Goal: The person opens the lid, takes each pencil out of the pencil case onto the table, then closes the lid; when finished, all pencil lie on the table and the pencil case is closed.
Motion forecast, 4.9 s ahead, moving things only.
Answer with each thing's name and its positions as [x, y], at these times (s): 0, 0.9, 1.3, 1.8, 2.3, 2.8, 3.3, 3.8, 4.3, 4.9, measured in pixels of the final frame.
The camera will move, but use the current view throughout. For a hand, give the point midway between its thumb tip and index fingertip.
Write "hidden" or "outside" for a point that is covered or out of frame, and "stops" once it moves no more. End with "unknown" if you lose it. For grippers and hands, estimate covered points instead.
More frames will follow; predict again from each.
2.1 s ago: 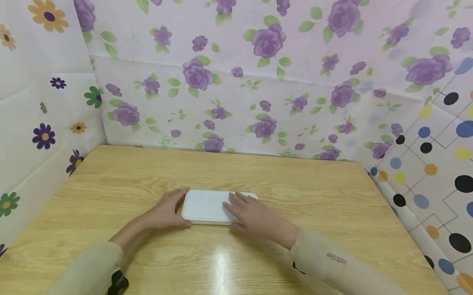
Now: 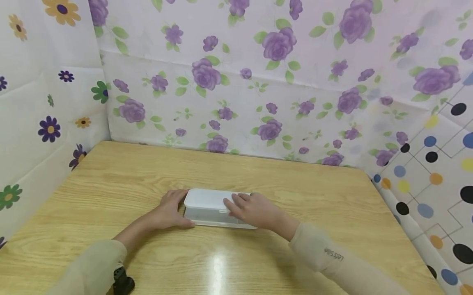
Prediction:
white pencil case with hinged lid: [220, 202] [226, 190] stops
right hand: [226, 204] [257, 172] [256, 171] [254, 178] [255, 173] [255, 171] [248, 180] [238, 198] [236, 201] [232, 204]

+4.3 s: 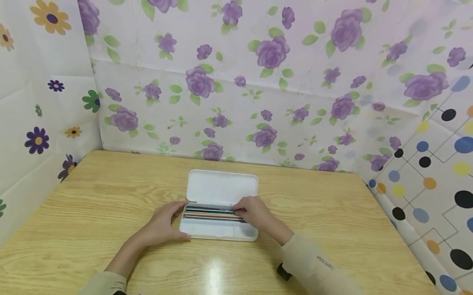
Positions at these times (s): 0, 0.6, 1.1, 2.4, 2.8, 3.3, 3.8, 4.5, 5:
black pencil: hidden [210, 212] [211, 199] [276, 192] [279, 201] [277, 202] stops
right hand: [231, 209] [228, 213] [229, 203] [273, 198] [275, 207] [273, 207] [274, 203] [239, 205] [226, 213]

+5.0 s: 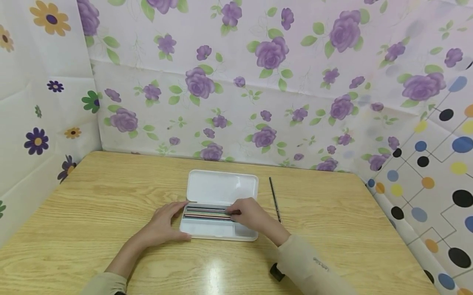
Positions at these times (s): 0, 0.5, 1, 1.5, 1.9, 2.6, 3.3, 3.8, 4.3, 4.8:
yellow pencil: [214, 214] [214, 213] [217, 209] [236, 188] [264, 175] [287, 199] [284, 203] [281, 201] stops
right hand: [226, 213] [226, 213] [226, 209] [239, 194] [265, 184] [284, 203] [281, 207] [283, 196] [251, 199] [228, 212]

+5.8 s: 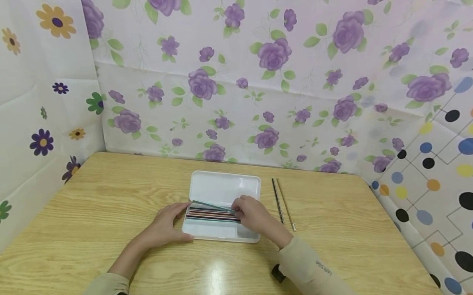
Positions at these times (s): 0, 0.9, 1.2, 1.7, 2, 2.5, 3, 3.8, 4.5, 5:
green pencil: [220, 208] [276, 174] [291, 183] [295, 200] [294, 203] stops
right hand: [232, 210] [276, 183] [289, 189] [292, 204] [292, 206] [291, 206] [283, 196] [234, 210] [230, 217] [229, 214]

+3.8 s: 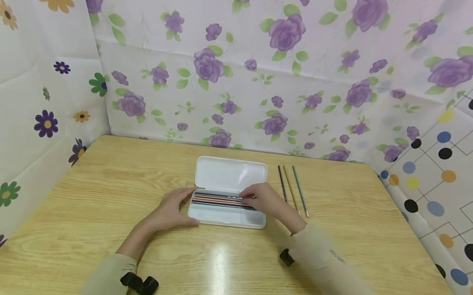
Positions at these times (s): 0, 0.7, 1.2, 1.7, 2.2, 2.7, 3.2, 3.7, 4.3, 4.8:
red pencil: hidden [221, 204] [223, 200] [239, 176] [270, 162] [302, 173] [313, 189] [311, 193] stops
right hand: [239, 198] [235, 205] [235, 201] [247, 184] [273, 174] [299, 179] [307, 193] [306, 196] [303, 184] [268, 188]

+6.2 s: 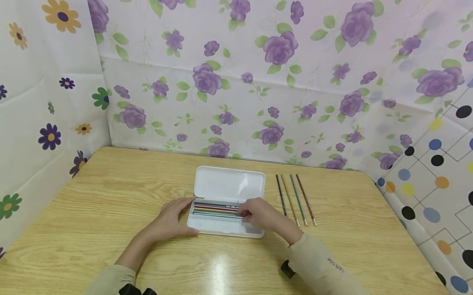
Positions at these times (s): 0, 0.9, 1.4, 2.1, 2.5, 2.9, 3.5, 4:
light blue pencil: [222, 215] [247, 180] [276, 171] [310, 184] [316, 196] [315, 200] [311, 193] [311, 193]
right hand: [238, 216] [255, 193] [278, 182] [308, 191] [312, 203] [311, 205] [310, 197] [277, 192]

